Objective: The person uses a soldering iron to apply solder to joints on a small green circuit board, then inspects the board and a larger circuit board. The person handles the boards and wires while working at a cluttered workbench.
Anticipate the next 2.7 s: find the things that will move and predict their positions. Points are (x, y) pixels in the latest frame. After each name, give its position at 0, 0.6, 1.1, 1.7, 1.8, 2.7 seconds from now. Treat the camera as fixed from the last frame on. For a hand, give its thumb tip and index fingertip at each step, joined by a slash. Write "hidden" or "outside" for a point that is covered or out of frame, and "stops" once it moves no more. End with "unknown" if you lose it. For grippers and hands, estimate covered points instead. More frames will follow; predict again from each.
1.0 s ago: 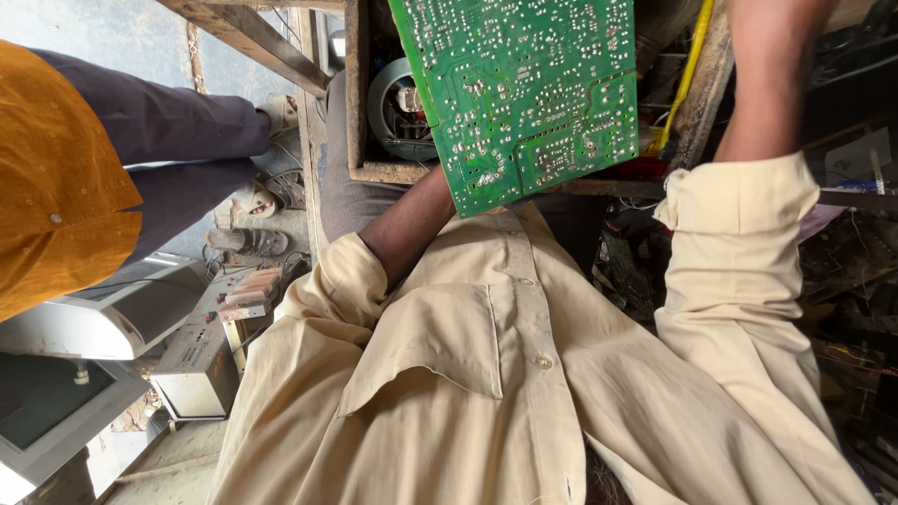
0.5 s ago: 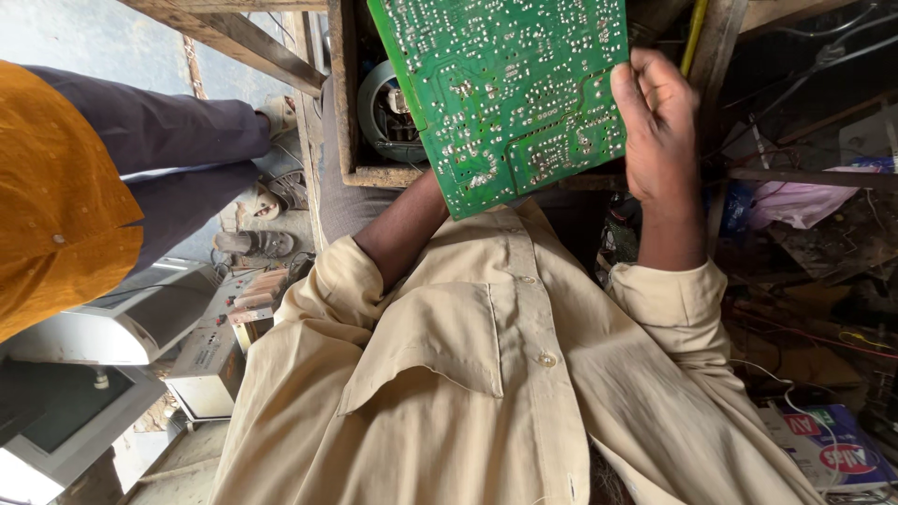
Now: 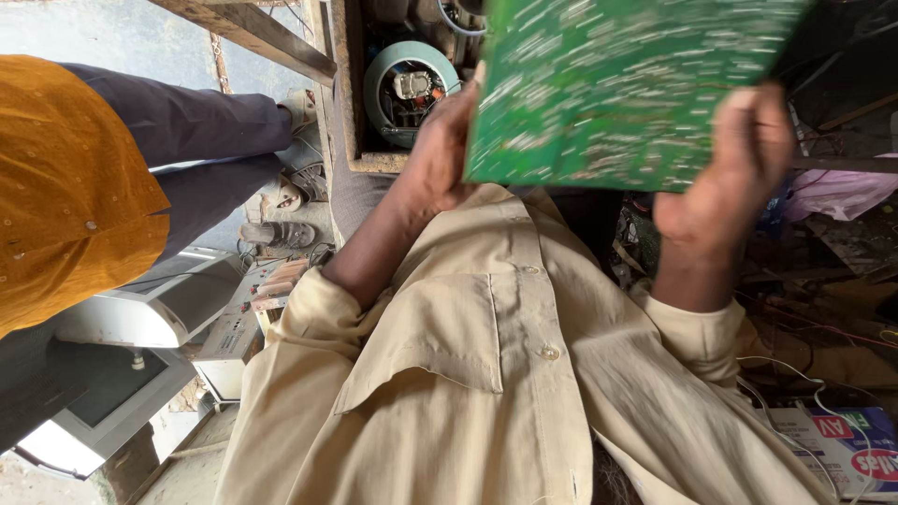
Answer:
large green circuit board: (631, 49) (699, 53) (422, 114) (212, 122) (221, 125) (437, 83)
right hand: (729, 106)/(701, 95) (750, 148)/(737, 142) (774, 90)/(812, 64) (611, 91)/(611, 75) (616, 97)/(617, 74) (683, 108)/(712, 86)

